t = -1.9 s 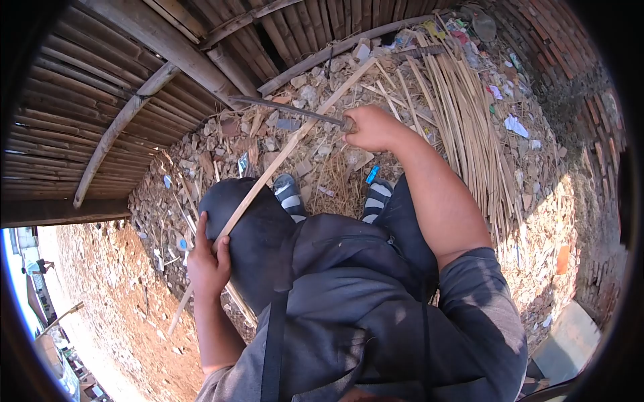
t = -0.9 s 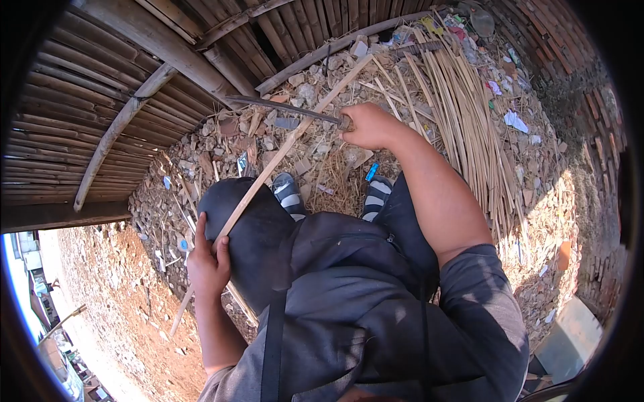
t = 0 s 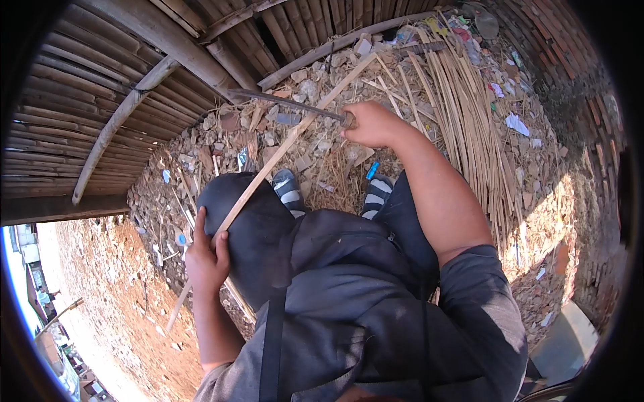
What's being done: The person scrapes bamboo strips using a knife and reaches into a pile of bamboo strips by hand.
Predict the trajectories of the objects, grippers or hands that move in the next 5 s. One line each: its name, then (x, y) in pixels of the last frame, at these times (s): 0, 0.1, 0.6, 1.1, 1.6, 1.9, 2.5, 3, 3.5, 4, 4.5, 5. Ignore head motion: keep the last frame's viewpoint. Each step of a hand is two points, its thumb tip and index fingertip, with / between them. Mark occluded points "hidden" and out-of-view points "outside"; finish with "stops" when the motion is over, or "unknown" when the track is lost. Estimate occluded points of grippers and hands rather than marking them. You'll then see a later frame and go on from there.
long-bladed knife: (296, 105) (295, 104) (293, 102) (293, 102) (301, 97) (295, 98) (275, 138) (273, 140) (273, 134) (275, 130) (286, 114) (294, 99)
right hand: (346, 135)/(345, 113) (346, 136)/(345, 113) (345, 135)/(345, 115) (345, 133)/(344, 113) (356, 122)/(350, 104) (349, 126)/(343, 111) (340, 149)/(336, 131) (337, 152)/(331, 131) (335, 152)/(328, 130) (337, 144)/(332, 125) (348, 136)/(343, 115) (347, 130)/(347, 110)

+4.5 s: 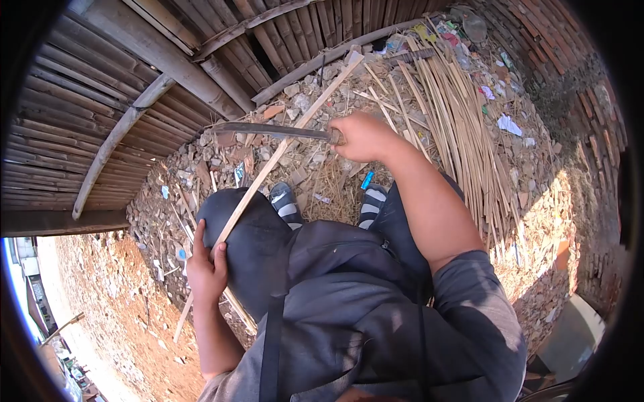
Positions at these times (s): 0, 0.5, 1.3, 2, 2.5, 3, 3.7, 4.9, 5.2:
long-bladed knife: (280, 130) (287, 115) (288, 113) (288, 112) (281, 134) (278, 133) (270, 141) (275, 137) (283, 126)
right hand: (340, 149)/(334, 129) (339, 143)/(338, 124) (336, 143)/(337, 122) (336, 146)/(337, 123) (335, 157)/(333, 134) (333, 157)/(330, 138) (330, 160)/(324, 139) (329, 157)/(326, 137) (337, 151)/(333, 131)

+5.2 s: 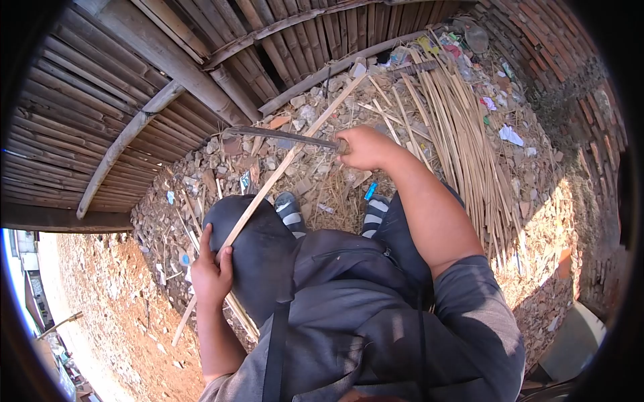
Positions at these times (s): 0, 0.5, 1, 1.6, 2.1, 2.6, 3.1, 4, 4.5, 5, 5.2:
long-bladed knife: (290, 137) (288, 134) (286, 138) (295, 123) (285, 135) (285, 138) (280, 144) (278, 153) (290, 136) (297, 122) (274, 167)
right hand: (341, 161)/(338, 142) (340, 162)/(336, 143) (340, 160)/(335, 142) (345, 150)/(343, 131) (336, 158)/(333, 140) (338, 157)/(333, 138) (336, 162)/(331, 144) (336, 166)/(333, 148) (345, 158)/(343, 140) (347, 152)/(346, 134) (332, 176)/(326, 158)

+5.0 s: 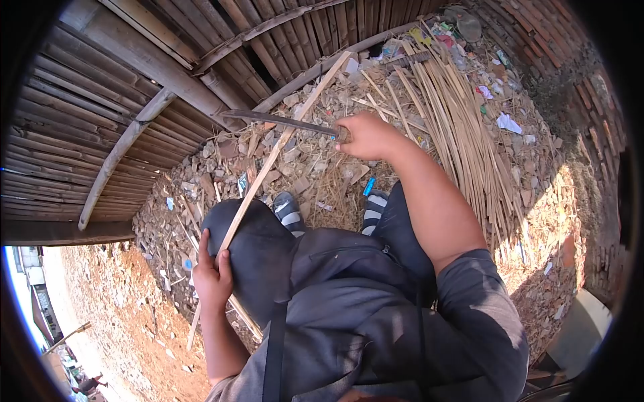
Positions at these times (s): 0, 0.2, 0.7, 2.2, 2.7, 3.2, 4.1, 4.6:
long-bladed knife: (288, 122) (267, 169) (270, 155) (286, 123) (270, 152) (279, 133) (281, 129) (281, 128)
right hand: (340, 149)/(338, 131) (325, 175)/(319, 157) (327, 167)/(326, 150) (337, 147)/(335, 129) (326, 161)/(320, 142) (332, 155)/(330, 138) (332, 154)/(331, 138) (333, 149)/(333, 132)

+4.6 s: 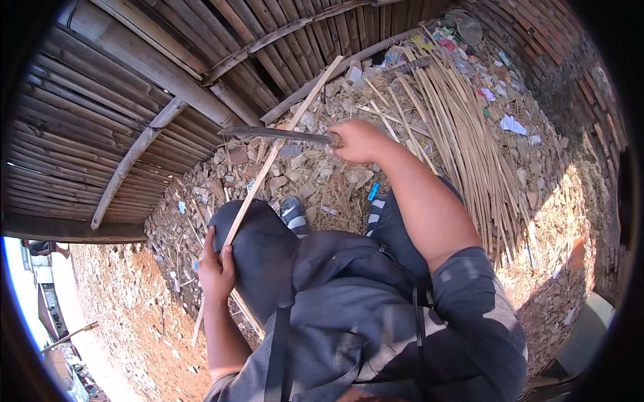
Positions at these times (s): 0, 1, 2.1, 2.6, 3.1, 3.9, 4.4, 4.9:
long-bladed knife: (283, 134) (326, 64) (467, 156) (454, 179) (457, 192) stops
left hand: (226, 247)/(209, 228) (224, 308)/(228, 310) (240, 300)/(240, 300) (239, 296)/(240, 296) (248, 296)/(250, 296) (256, 292)/(260, 291) (256, 291)/(260, 290) (256, 285)/(260, 283)
right hand: (332, 152)/(332, 137) (361, 110)/(366, 100) (464, 188)/(469, 191) (456, 211)/(464, 208) (461, 224)/(466, 221) (454, 223)/(466, 222) (454, 225)/(462, 226) (456, 229)/(468, 227)

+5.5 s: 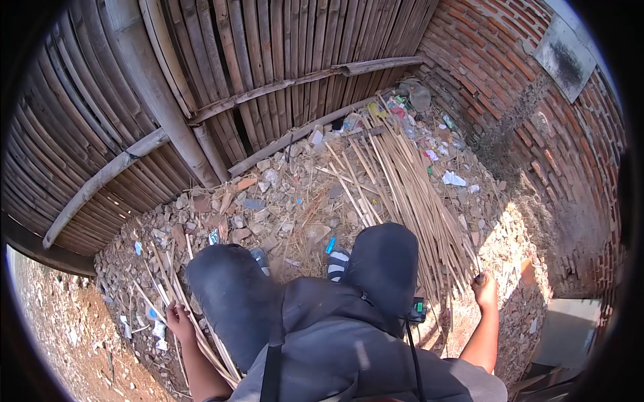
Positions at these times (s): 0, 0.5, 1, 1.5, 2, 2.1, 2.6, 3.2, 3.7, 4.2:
long-bladed knife: (473, 261) (466, 206) (399, 208) (328, 145) (264, 206) (261, 216) (273, 183) (315, 136) (310, 136) (319, 142)
long thin bamboo strip: (443, 221) (348, 166) (270, 242) (250, 249) (251, 241) (259, 237) (257, 218) (256, 213) (253, 205) (271, 215)
left hand: (177, 305)/(175, 300) (244, 254)/(215, 221) (247, 242)/(232, 207) (218, 296)/(206, 301) (213, 311)/(207, 322) (212, 310)/(207, 320) (207, 311)/(204, 322) (201, 316)/(197, 323) (196, 314)/(193, 319) (204, 312)/(199, 319)
right hand: (473, 284)/(477, 281) (469, 259)/(473, 250) (421, 250)/(425, 238) (364, 190)/(371, 178) (308, 217)/(307, 197) (310, 222)/(307, 204) (317, 208)/(313, 194) (330, 181)/(333, 171) (329, 179)/(333, 171) (336, 181)/(340, 172)

